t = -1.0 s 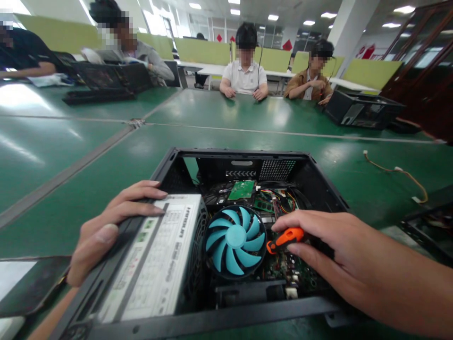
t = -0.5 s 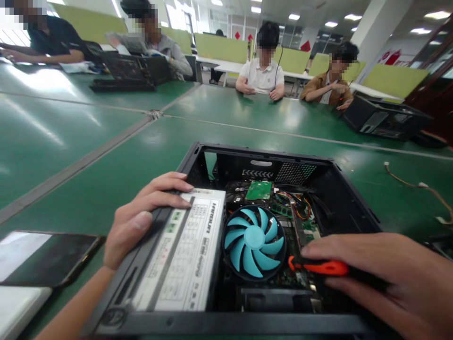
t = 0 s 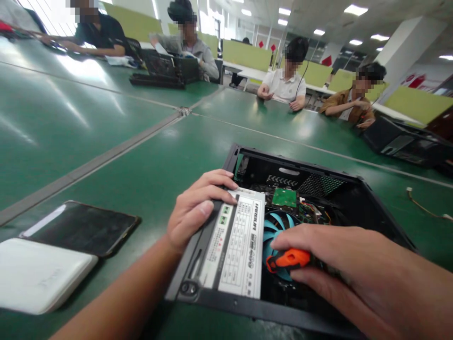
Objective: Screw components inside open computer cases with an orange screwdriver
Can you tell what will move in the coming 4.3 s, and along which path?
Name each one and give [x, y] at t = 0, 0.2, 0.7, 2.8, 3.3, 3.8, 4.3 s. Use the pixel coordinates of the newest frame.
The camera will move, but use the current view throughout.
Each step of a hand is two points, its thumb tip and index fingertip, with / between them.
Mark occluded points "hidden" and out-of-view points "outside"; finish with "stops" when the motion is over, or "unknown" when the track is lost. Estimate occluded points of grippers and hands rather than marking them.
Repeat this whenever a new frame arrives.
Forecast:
orange and black screwdriver: [286, 261] [277, 261] [283, 268] [422, 337] [215, 196] [221, 224] [301, 258]
computer case with blue fan: [280, 231] [279, 236] [293, 234] [339, 264] [75, 149] outside outside
left hand: [214, 207]/[235, 207] [213, 207]/[234, 208] [212, 203]/[233, 204] [286, 242]/[279, 220] [165, 140]/[166, 131] [211, 175]/[213, 156] [268, 273]/[279, 244]
right hand: [292, 273]/[268, 260] [281, 270]/[257, 263] [283, 277]/[270, 281] [385, 269]/[351, 231] [189, 151]/[194, 152] [190, 184]/[190, 184] [302, 223]/[289, 219]

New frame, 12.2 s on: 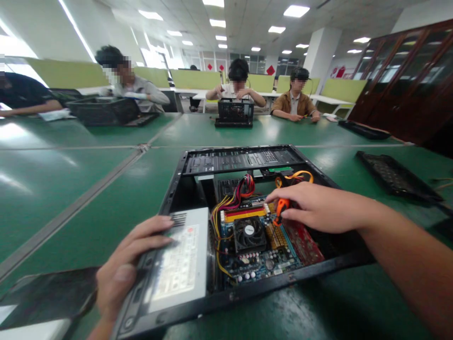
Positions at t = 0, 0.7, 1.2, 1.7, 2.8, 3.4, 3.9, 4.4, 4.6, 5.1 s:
orange and black screwdriver: [280, 212] [229, 230] [233, 208] [224, 205] [357, 264] [175, 219] [102, 221] [268, 241] [265, 239] [253, 247]
computer case with grey power supply and colourful motherboard: [237, 225] [228, 237] [233, 242] [230, 245] [255, 227] [41, 217] outside [8, 207] stops
left hand: [135, 265]/[166, 245] [135, 274]/[170, 250] [133, 273]/[168, 251] [135, 274]/[170, 251] [229, 225]/[246, 198] [93, 188]/[94, 181] outside [238, 234]/[235, 215] [240, 234]/[240, 216] [250, 249]/[248, 236]
right hand: [285, 213]/[266, 206] [231, 236]/[223, 232] [235, 212]/[224, 209] [214, 216]/[227, 211] [325, 224]/[314, 196] [140, 191]/[149, 188] [62, 198]/[77, 199] [249, 226]/[244, 225] [253, 226]/[247, 232] [249, 227]/[241, 247]

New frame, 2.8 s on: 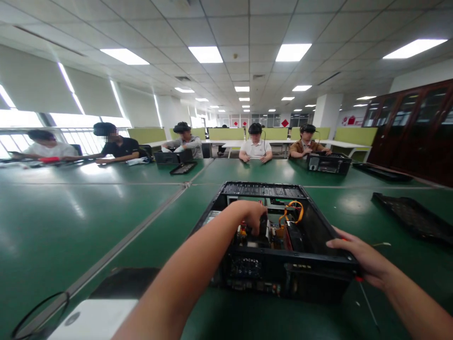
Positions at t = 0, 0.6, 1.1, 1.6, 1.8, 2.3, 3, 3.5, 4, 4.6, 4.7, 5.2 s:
orange and black screwdriver: [360, 281] [217, 232] [174, 229] [286, 264] [283, 261] [272, 263] [264, 262] [266, 267] stops
computer case with grey power supply and colourful motherboard: [273, 241] [152, 220] [88, 214] [149, 211] stops
left hand: [254, 239]/[266, 222] [173, 206]/[173, 202] [139, 201]/[136, 190] [260, 251]/[258, 236] [262, 249]/[262, 237] [270, 262]/[268, 255] [262, 271]/[260, 264] [262, 274]/[260, 268] [260, 279]/[259, 273] [261, 279]/[258, 274] [262, 281]/[259, 275] [262, 271]/[261, 267]
right hand: [325, 242]/[321, 224] [200, 210]/[202, 209] [162, 210]/[164, 213] [269, 246]/[265, 247] [272, 246]/[267, 253] [269, 245]/[263, 264] [278, 257]/[273, 257] [279, 261]/[276, 260] [278, 267]/[276, 267] [277, 266]/[275, 265] [277, 264]/[275, 263] [274, 271]/[275, 270]

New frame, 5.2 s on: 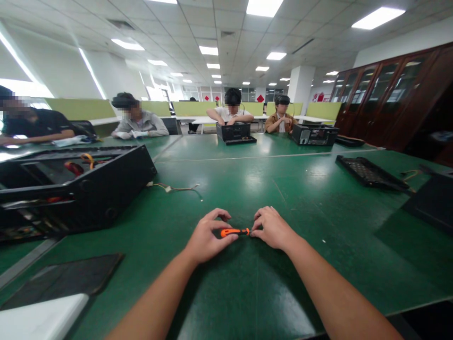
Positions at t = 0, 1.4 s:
computer case with black and yellow power supply label: [430, 202] [372, 225]
left hand: [236, 236]/[234, 233] [380, 210]/[349, 212]
right hand: [250, 234]/[251, 233] outside

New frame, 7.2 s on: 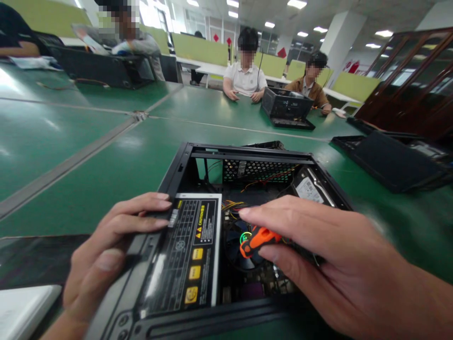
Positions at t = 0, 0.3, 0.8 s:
orange and black screwdriver: [258, 241] [244, 246] [226, 269]
right hand: [275, 253]/[245, 229] [258, 256]/[228, 229] [244, 276]/[210, 260]

